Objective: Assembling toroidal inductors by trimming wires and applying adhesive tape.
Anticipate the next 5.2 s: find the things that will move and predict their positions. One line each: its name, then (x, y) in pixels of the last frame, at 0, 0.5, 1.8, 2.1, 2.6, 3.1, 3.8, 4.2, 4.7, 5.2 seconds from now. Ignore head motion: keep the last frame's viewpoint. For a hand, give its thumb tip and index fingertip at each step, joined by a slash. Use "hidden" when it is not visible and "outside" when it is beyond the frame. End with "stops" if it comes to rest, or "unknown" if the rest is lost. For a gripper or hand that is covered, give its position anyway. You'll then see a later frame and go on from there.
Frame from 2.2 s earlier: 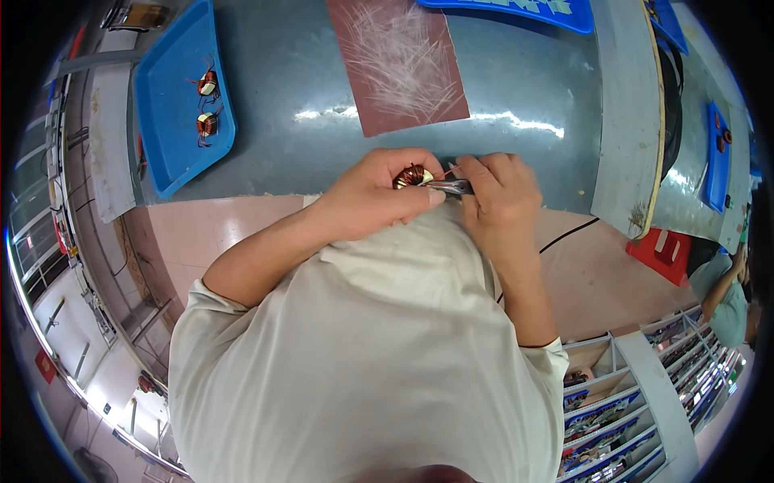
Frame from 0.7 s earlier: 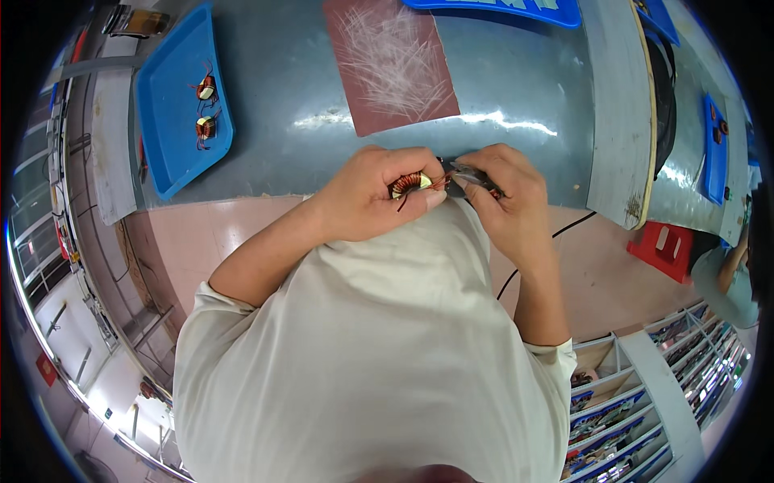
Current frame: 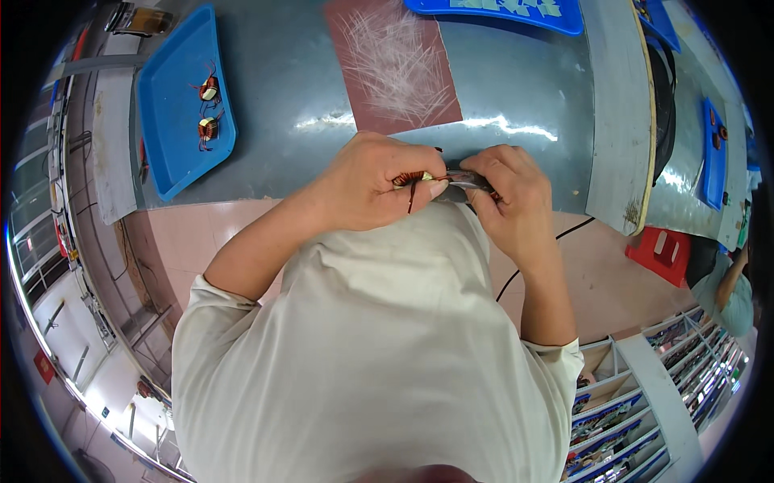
copper-wound toroidal inductor with cream tape: (414, 180) (418, 181) (426, 177) (428, 194) (418, 160) (425, 168) (427, 190) (419, 179) (415, 174) (418, 190)
needle-nose pliers: (469, 180) (468, 184) (471, 185) (483, 185) (502, 169) (492, 183) (488, 175) (495, 163) (481, 167) (473, 164)
left hand: (436, 184)/(428, 182) (440, 191)/(430, 187) (429, 188)/(434, 166) (422, 204)/(433, 188) (436, 175)/(435, 160) (442, 191)/(444, 176) (437, 205)/(440, 189) (434, 174)/(441, 181) (432, 174)/(439, 179) (434, 178)/(436, 195)
right hand: (474, 186)/(472, 169) (474, 191)/(470, 174) (485, 191)/(483, 170) (484, 191)/(481, 177) (512, 173)/(508, 148) (497, 192)/(499, 170) (486, 181)/(485, 169) (487, 169)/(486, 161) (486, 168)/(483, 153) (469, 170)/(466, 158)

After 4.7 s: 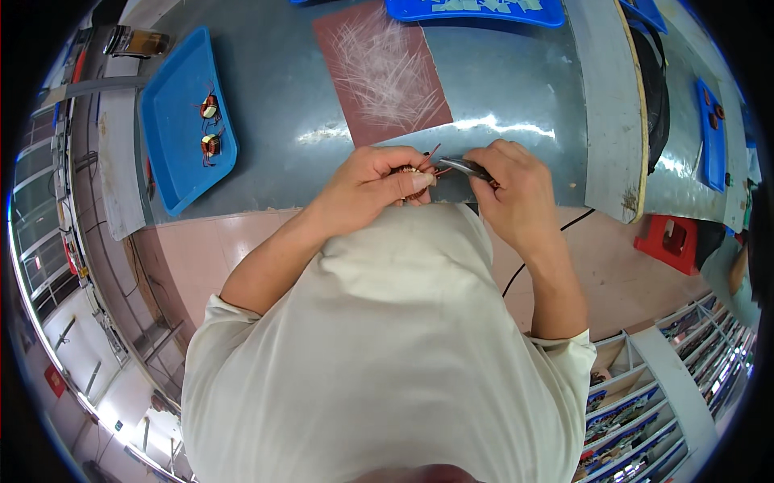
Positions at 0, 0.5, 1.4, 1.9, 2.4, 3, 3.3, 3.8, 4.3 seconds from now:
copper-wound toroidal inductor with cream tape: (409, 181) (413, 197) (402, 184) (396, 168) (405, 156) (400, 160) (400, 164) (404, 166) (400, 158)
needle-nose pliers: (473, 170) (465, 167) (484, 159) (448, 143) (456, 136) (448, 176) (447, 180) (450, 185) (454, 173)
left hand: (425, 180)/(433, 184) (426, 183)/(431, 200) (410, 159)/(423, 175) (394, 137)/(442, 127) (410, 167)/(406, 133) (414, 172)/(412, 152) (414, 178)/(414, 159) (421, 181)/(422, 162) (423, 170)/(421, 156)
right hand: (478, 170)/(473, 156) (461, 174)/(458, 163) (464, 163)/(468, 155) (426, 156)/(421, 157) (434, 144)/(424, 153) (437, 196)/(431, 203) (436, 202)/(431, 208) (436, 203)/(438, 208) (449, 179)/(450, 172)

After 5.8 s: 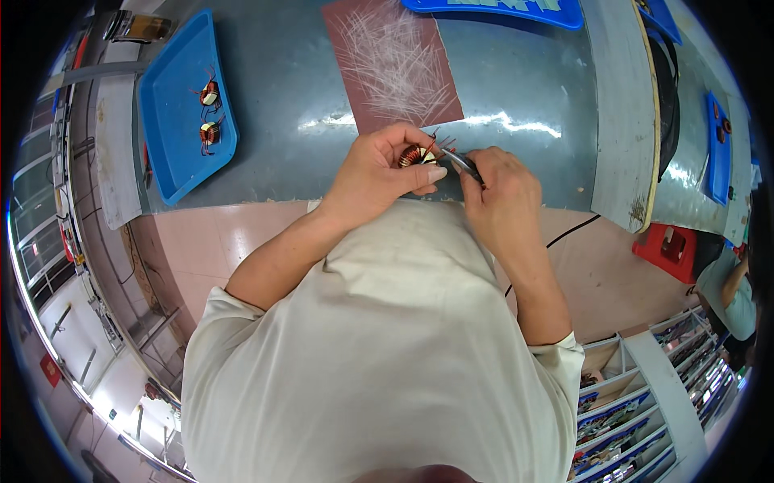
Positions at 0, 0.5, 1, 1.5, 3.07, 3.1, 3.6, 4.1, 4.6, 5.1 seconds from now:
copper-wound toroidal inductor with cream tape: (417, 157) (422, 167) (415, 180) (416, 179) (422, 192) (423, 190) (429, 151) (422, 157) (425, 151) (423, 149)
needle-nose pliers: (468, 167) (480, 177) (470, 198) (463, 197) (456, 191) (458, 189) (506, 178) (476, 180) (478, 170) (473, 168)
left hand: (439, 170)/(437, 152) (438, 184)/(438, 167) (434, 196)/(433, 181) (432, 195)/(431, 180) (432, 209)/(432, 186) (432, 208)/(434, 185) (448, 157)/(452, 153) (442, 167)/(451, 159) (449, 162)/(451, 158) (447, 155)/(445, 160)
right hand: (467, 174)/(470, 166) (465, 183)/(474, 180) (461, 220)/(460, 227) (455, 220)/(455, 226) (443, 206)/(454, 207) (446, 206)/(456, 207) (493, 188)/(482, 192) (469, 189)/(473, 194) (470, 178)/(472, 181) (466, 176)/(468, 176)

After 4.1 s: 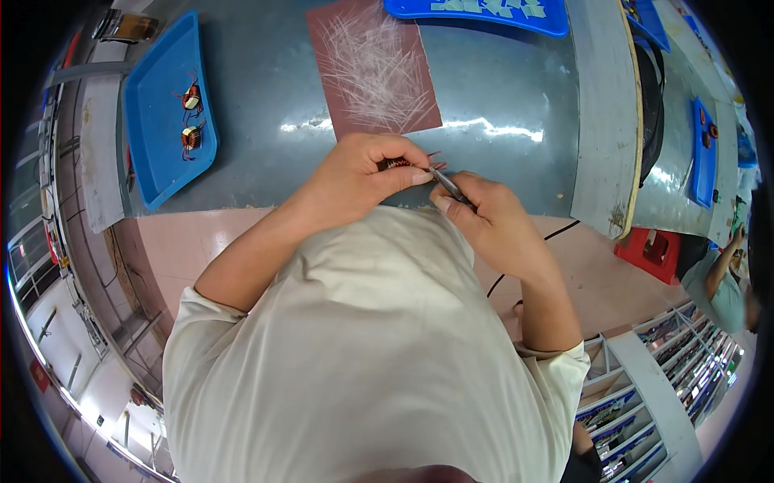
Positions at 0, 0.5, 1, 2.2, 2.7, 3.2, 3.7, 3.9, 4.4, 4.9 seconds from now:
copper-wound toroidal inductor with cream tape: (399, 165) (404, 160) (402, 158) (405, 156) (423, 150) (430, 156) (424, 154) (407, 132) (418, 123) (406, 133)
needle-nose pliers: (452, 190) (456, 179) (453, 177) (451, 164) (474, 152) (477, 157) (474, 155) (486, 134) (500, 136) (500, 136)
left hand: (419, 175)/(429, 168) (426, 171)/(428, 167) (425, 164)/(422, 169) (429, 161)/(422, 167) (437, 153)/(439, 139) (443, 168)/(453, 157) (437, 169)/(444, 158) (421, 143)/(427, 108) (430, 136)/(436, 101) (412, 137)/(416, 113)
right hand: (446, 198)/(450, 202) (446, 187)/(449, 189) (443, 184)/(446, 185) (453, 178)/(458, 176) (470, 159)/(471, 156) (475, 165)/(476, 160) (463, 160)/(464, 158) (475, 143)/(482, 130) (413, 148)/(416, 111) (405, 149)/(405, 140)

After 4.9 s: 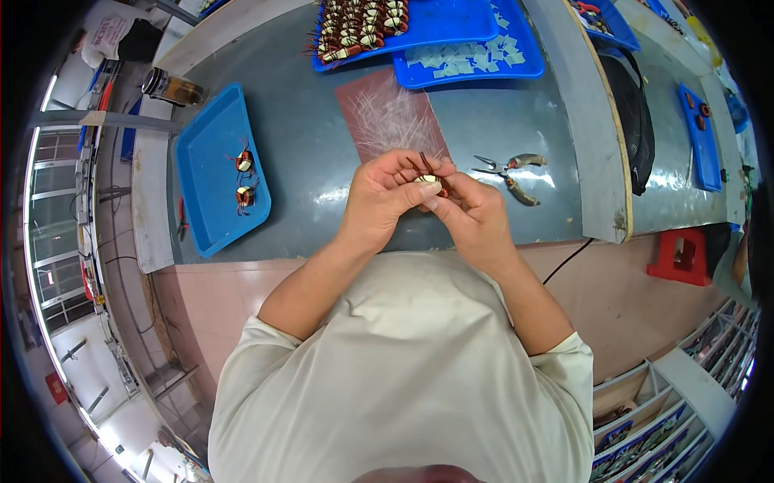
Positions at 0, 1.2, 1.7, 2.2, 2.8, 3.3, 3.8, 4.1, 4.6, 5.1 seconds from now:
copper-wound toroidal inductor with cream tape: (428, 185) (408, 172) (388, 68) (387, 22) (394, 35) stops
copper-wound toroidal inductor with cream tape: (246, 197) (246, 197) (246, 197) (246, 197) (246, 197) (246, 197) (246, 197) (246, 197) (218, 197) (458, 121)
left hand: (432, 185)/(433, 166) (430, 166)/(427, 159) (395, 85)/(383, 70) (408, 29)/(399, 10) (192, 235)/(143, 13) unknown
right hand: (428, 197)/(428, 190) (533, 373)/(548, 339) unknown

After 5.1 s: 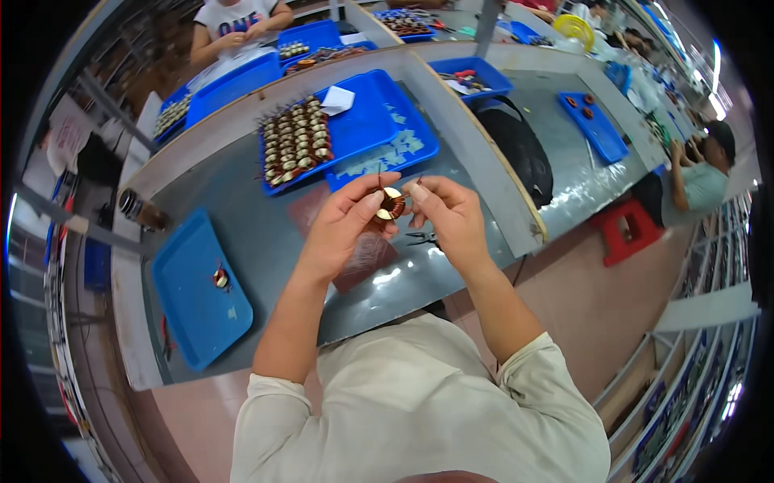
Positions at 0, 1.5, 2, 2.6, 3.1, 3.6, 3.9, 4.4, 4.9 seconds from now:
copper-wound toroidal inductor with cream tape: (388, 203) (373, 213) (373, 216) (392, 225) (399, 231) (400, 236) (391, 228) (369, 206) (378, 211)
left hand: (376, 192)/(394, 179) (386, 230)/(385, 205) (386, 223)/(382, 216) (390, 225)/(405, 214) (411, 250)/(410, 228) (414, 257)/(404, 238) (402, 240)/(392, 221) (385, 224)/(374, 203) (389, 227)/(384, 209)
right hand: (415, 189)/(404, 189) (386, 203)/(395, 224) (388, 223)/(400, 228) (413, 231)/(410, 225) (422, 230)/(427, 223) (424, 240)/(444, 238) (416, 225)/(436, 227) (412, 220)/(412, 202) (417, 218)/(405, 216)

